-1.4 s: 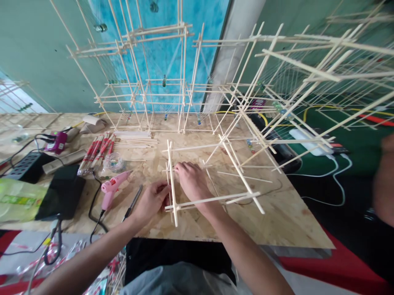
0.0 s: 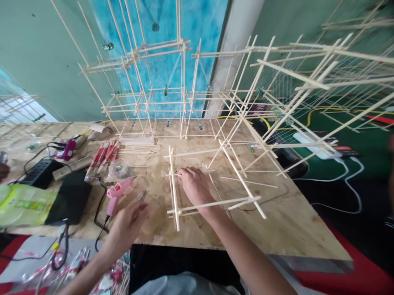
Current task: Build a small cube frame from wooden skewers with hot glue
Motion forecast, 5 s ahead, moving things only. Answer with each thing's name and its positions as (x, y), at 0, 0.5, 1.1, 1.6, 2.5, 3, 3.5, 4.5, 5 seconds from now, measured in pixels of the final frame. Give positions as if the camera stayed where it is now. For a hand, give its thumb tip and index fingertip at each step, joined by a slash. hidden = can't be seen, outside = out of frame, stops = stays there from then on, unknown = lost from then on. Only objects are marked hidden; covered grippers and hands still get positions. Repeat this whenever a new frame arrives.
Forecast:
pink hot glue gun: (118, 191) (118, 191) (153, 187) (154, 186) (154, 187) (154, 187) (153, 184) stops
left hand: (151, 208)/(148, 214) (125, 198)/(117, 204) (155, 192)/(154, 193) (156, 191)/(156, 191) (155, 192)/(155, 192) (156, 192)/(156, 193) (155, 190)/(149, 200) (154, 190)/(146, 201) (153, 191)/(143, 203)

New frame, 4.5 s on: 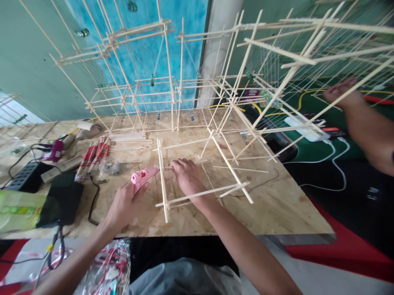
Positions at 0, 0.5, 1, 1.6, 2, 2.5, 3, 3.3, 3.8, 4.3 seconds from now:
pink hot glue gun: (142, 178) (140, 178) (137, 180) (104, 187) (90, 192) (103, 191) stops
left hand: (146, 184)/(138, 195) (145, 185)/(135, 198) (139, 189)/(129, 198) (101, 197)/(97, 204) (97, 202)/(87, 210) (104, 203)/(93, 200) (153, 181)/(154, 172) (159, 177)/(163, 175) (157, 189)/(160, 194) (146, 211)/(146, 215)

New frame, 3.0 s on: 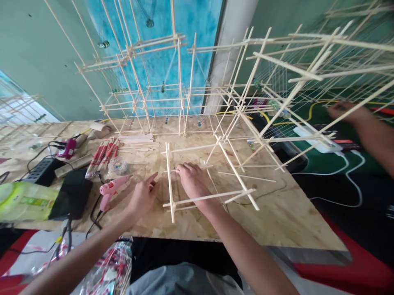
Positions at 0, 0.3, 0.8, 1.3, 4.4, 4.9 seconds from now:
left hand: (159, 183)/(160, 174) (165, 179)/(168, 178) (162, 191)/(165, 196) (152, 211)/(151, 215) unknown

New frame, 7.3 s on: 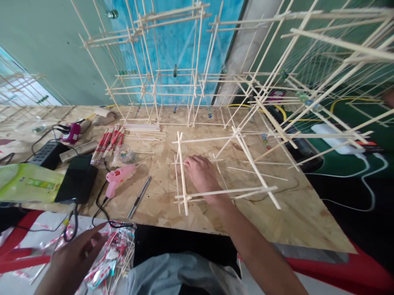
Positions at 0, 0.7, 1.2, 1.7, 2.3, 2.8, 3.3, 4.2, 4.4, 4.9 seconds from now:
left hand: (102, 238)/(101, 229) (134, 234)/(134, 237) unknown

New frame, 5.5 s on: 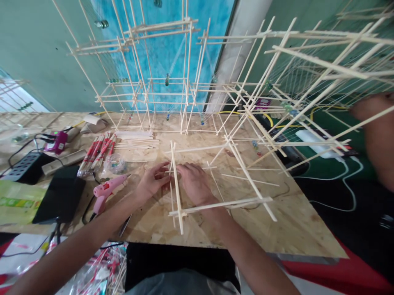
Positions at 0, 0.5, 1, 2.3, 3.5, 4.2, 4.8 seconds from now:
left hand: (175, 177)/(171, 164) (174, 178)/(171, 164) (173, 175)/(172, 164) (167, 180)/(164, 172) (170, 184)/(171, 182) stops

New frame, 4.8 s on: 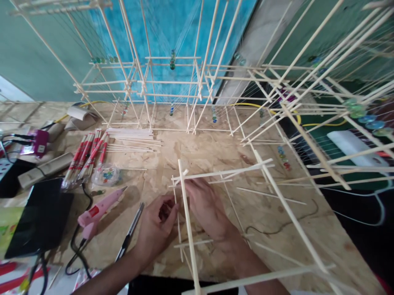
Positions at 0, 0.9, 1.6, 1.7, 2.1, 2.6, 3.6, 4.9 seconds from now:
left hand: (177, 205)/(177, 202) (178, 205)/(178, 202) (178, 205)/(178, 202) (178, 205)/(178, 201) (177, 205)/(177, 201) (177, 206)/(176, 197) (176, 213)/(175, 194) (134, 246)/(135, 255)

